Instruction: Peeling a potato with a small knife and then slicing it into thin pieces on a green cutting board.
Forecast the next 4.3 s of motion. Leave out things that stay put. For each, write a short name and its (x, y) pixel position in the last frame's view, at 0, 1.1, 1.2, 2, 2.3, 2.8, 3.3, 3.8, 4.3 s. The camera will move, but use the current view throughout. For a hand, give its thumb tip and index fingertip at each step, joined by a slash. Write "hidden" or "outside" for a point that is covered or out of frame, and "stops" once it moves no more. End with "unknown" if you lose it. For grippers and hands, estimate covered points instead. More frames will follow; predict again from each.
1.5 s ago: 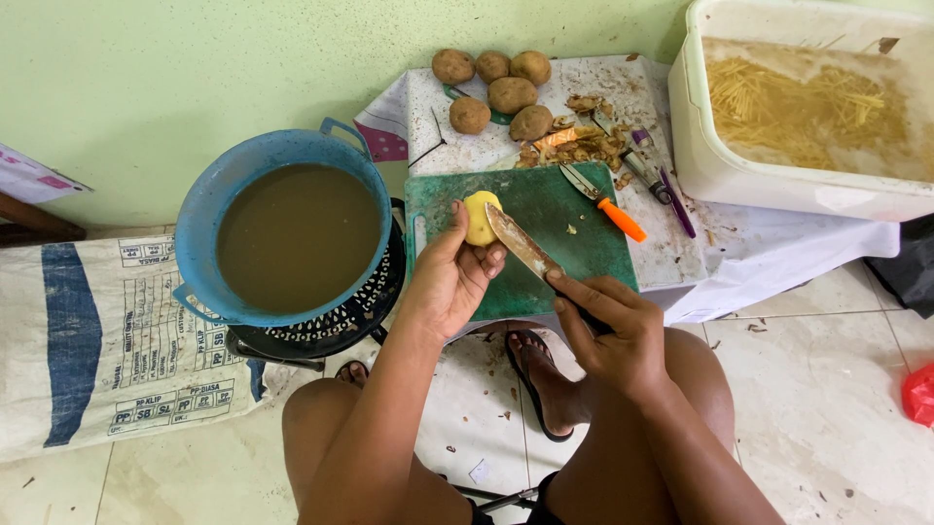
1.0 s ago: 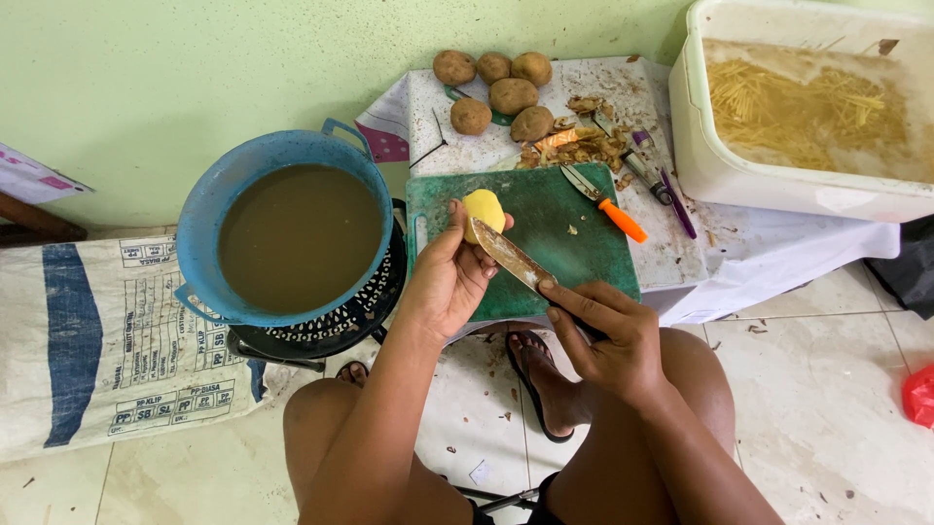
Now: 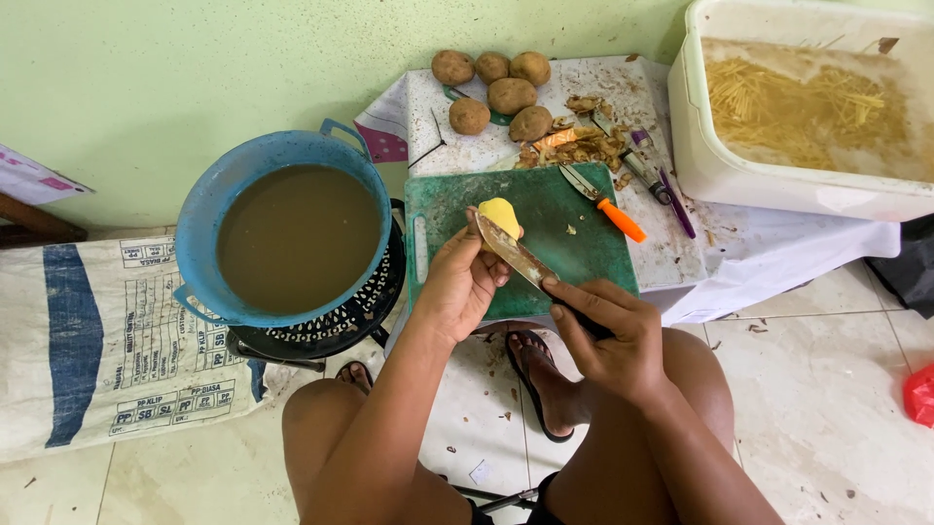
peeled yellow potato: (499, 220) (507, 223) (513, 227) (490, 219) (477, 214) (468, 210) (466, 212) (477, 218) (482, 223)
black-handled knife: (536, 273) (537, 269) (539, 264) (546, 266) (546, 261) (557, 255) (549, 258) (534, 279) (545, 266)
left hand: (471, 214)/(504, 227) (474, 219)/(506, 234) (481, 221)/(512, 239) (469, 211)/(491, 227) (446, 202)/(479, 218) (437, 199)/(473, 204) (430, 199)/(473, 215) (442, 206)/(480, 224) (447, 202)/(486, 225)
right hand: (555, 306)/(545, 284) (555, 304)/(549, 283) (557, 299)/(552, 277) (564, 303)/(558, 279) (568, 300)/(561, 279) (576, 294)/(570, 270) (569, 297)/(562, 276) (554, 309)/(545, 287) (572, 295)/(555, 271)

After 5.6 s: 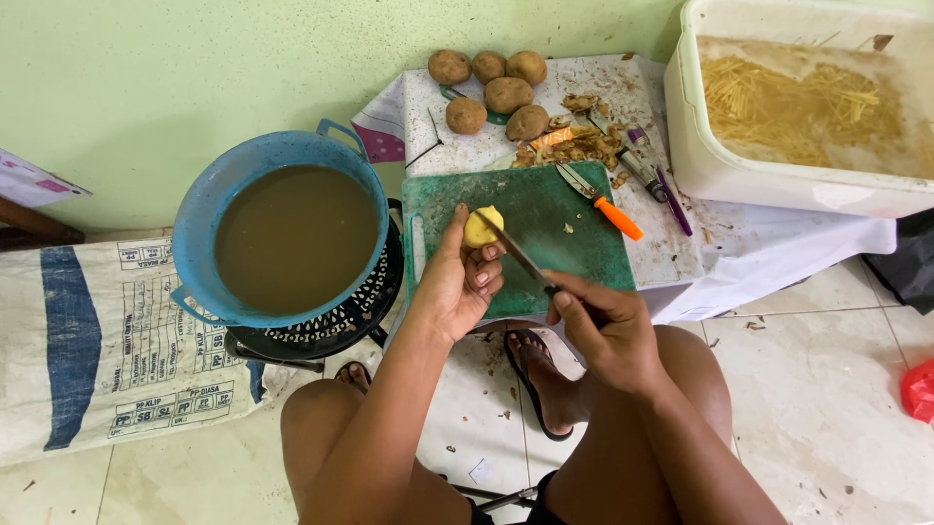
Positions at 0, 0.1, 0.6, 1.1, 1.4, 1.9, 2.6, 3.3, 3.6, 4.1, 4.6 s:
peeled yellow potato: (483, 226) (481, 227) (465, 209) (454, 202) (464, 196) (596, 241) (580, 155) (408, 150) (438, 160) (423, 133) (433, 121)
black-handled knife: (536, 273) (551, 265) (582, 240) (570, 249) (566, 250) (617, 199) (657, 225) (516, 268) (528, 222) (588, 176) (557, 215)
left hand: (457, 204)/(484, 233) (456, 204)/(481, 234) (466, 200)/(480, 208) (466, 209)/(452, 187) (480, 207)/(464, 173) (607, 267)/(600, 222) (590, 183)/(577, 148) (389, 142)/(418, 143) (414, 150)/(460, 160) (401, 131)/(448, 117) (406, 120)/(452, 104)
right hand: (562, 299)/(547, 277) (575, 293)/(561, 267) (600, 266)/(590, 242) (589, 270)/(577, 253) (578, 276)/(574, 251) (625, 229)/(641, 208) (651, 232)/(668, 226) (539, 281)/(527, 266) (542, 237)/(537, 219) (595, 211)/(603, 195) (566, 235)/(572, 224)

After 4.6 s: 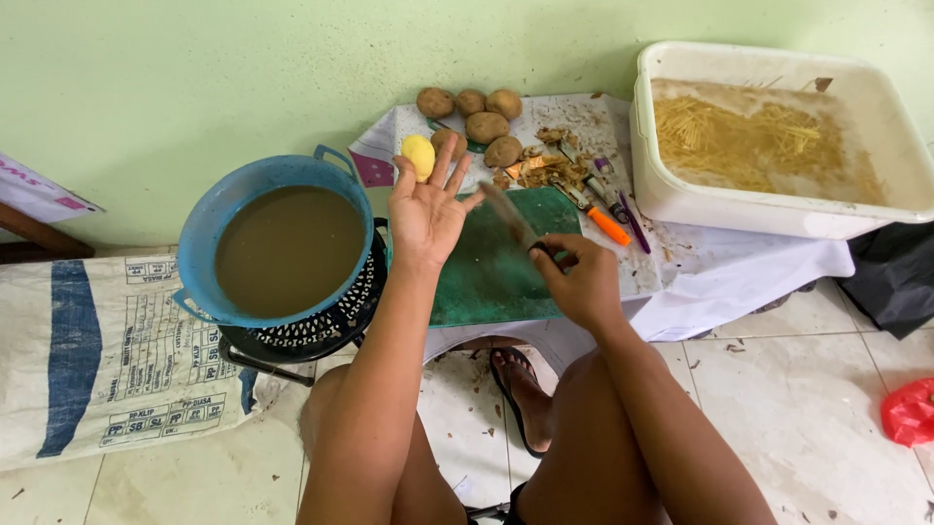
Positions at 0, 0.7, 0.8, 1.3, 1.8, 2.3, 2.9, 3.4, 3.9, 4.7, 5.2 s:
peeled yellow potato: (416, 156) (412, 153) (411, 154) (418, 154) (426, 171) (452, 191) (475, 183) (485, 211) (478, 219) (488, 231) (523, 225)
black-handled knife: (527, 238) (570, 228) (573, 258) (592, 202) (523, 262) (566, 222) (538, 252) (580, 224) (577, 243) (542, 234) (542, 234)
left hand: (392, 154)/(434, 142) (390, 148)/(427, 142) (387, 149)/(427, 145) (395, 152)/(430, 147) (433, 170)/(424, 164) (458, 188)/(453, 175) (475, 186)/(477, 164) (500, 225)/(490, 192) (488, 227)/(478, 196) (501, 242)/(478, 196) (519, 230)/(498, 194)
right hand: (535, 255)/(540, 246) (587, 245)/(590, 231) (596, 270)/(592, 257) (599, 218)/(599, 208) (540, 271)/(536, 260) (581, 236)/(584, 228) (552, 262)/(550, 255) (590, 239)/(594, 231) (571, 254)/(572, 240) (514, 263)/(526, 206) (514, 244)/(520, 193)

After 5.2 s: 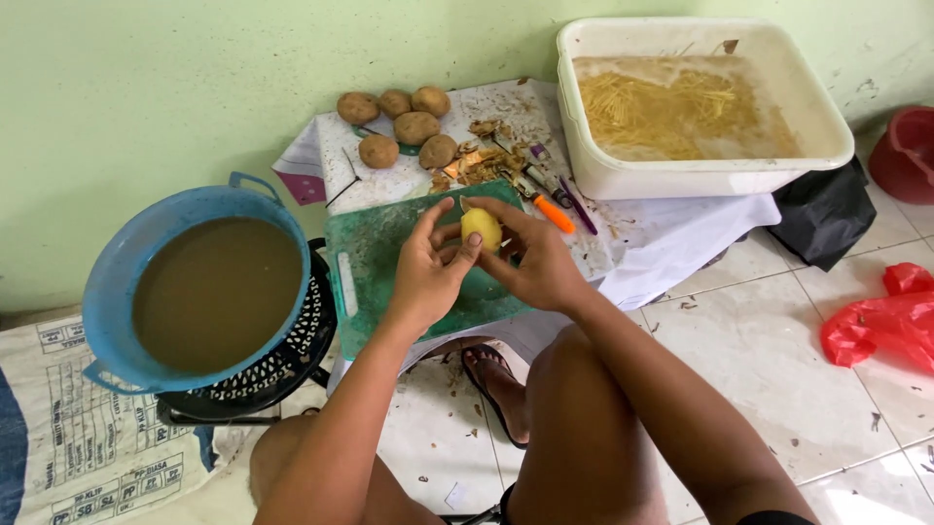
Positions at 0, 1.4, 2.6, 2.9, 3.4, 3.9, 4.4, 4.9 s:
peeled yellow potato: (480, 230) (686, 94) (428, 246) (422, 252) (426, 251) (424, 249) (425, 248) (433, 245)
black-handled knife: (506, 245) (506, 245) (506, 245) (511, 242) (495, 254) (439, 266) (443, 268) (449, 271)
left hand: (477, 236)/(450, 200) (433, 241)/(428, 216) (440, 253)/(426, 226) (435, 258)/(413, 232) (417, 250)/(408, 239) (415, 246)/(407, 240) (417, 245)/(406, 240) (418, 234)/(422, 235)
right hand: (475, 252)/(472, 198) (699, 85)/(686, 72) (466, 224)/(470, 212) (528, 269)/(543, 245) (509, 275)/(506, 248) (470, 313)/(452, 265) (464, 321)/(447, 270) (462, 321)/(452, 271)

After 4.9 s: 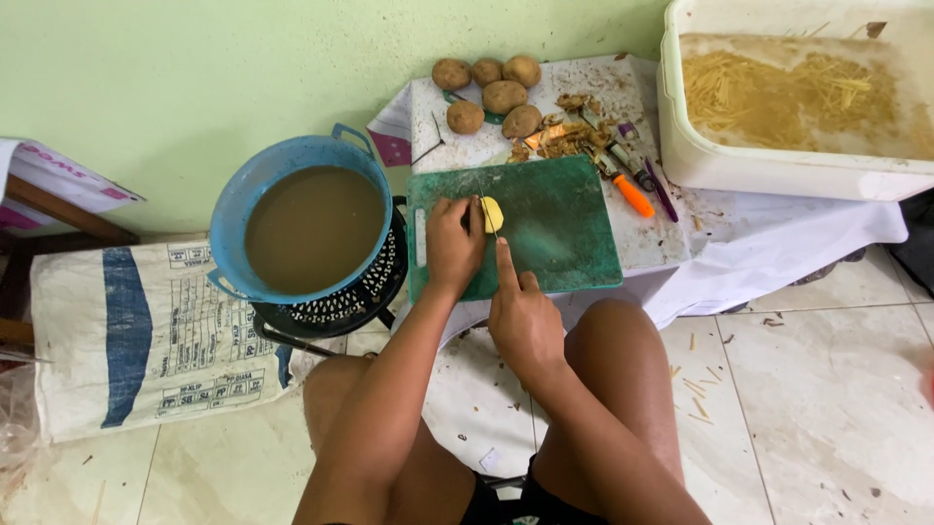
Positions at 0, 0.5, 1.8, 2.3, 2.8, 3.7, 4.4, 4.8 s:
peeled yellow potato: (489, 214) (488, 216) (492, 225) (500, 215) (514, 216) (499, 246) stops
black-handled knife: (496, 236) (500, 233) (511, 262) (512, 249) (548, 249) (523, 272) stops
left hand: (475, 201)/(480, 204) (482, 217)/(481, 199) (485, 234)/(478, 206) (493, 230)/(487, 205) (514, 220)/(511, 192) (501, 254)/(490, 236) stops
right hand: (507, 291)/(504, 241) (509, 288)/(505, 236) (512, 293)/(509, 243) (519, 294)/(517, 245) (553, 287)/(550, 243) (529, 323)/(522, 276) stops

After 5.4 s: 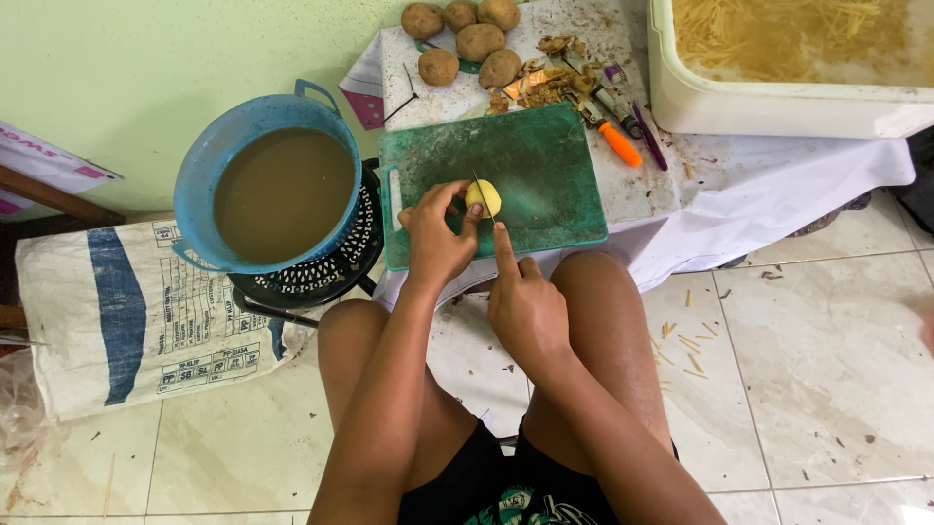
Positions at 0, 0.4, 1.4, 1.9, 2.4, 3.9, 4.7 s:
black-handled knife: (493, 220) (493, 216) (505, 234) (516, 245) (521, 231) (488, 230) (487, 230)
left hand: (479, 205)/(471, 184) (482, 209)/(473, 184) (484, 202)/(488, 177) (486, 202)/(480, 178) (461, 201)/(475, 181) (466, 210)/(465, 205) (468, 211)/(466, 209)
right hand: (508, 280)/(502, 224) (507, 272)/(499, 219) (520, 295)/(515, 243) (532, 307)/(527, 258) (537, 265)/(527, 223) (507, 290)/(493, 237) (507, 288)/(494, 235)

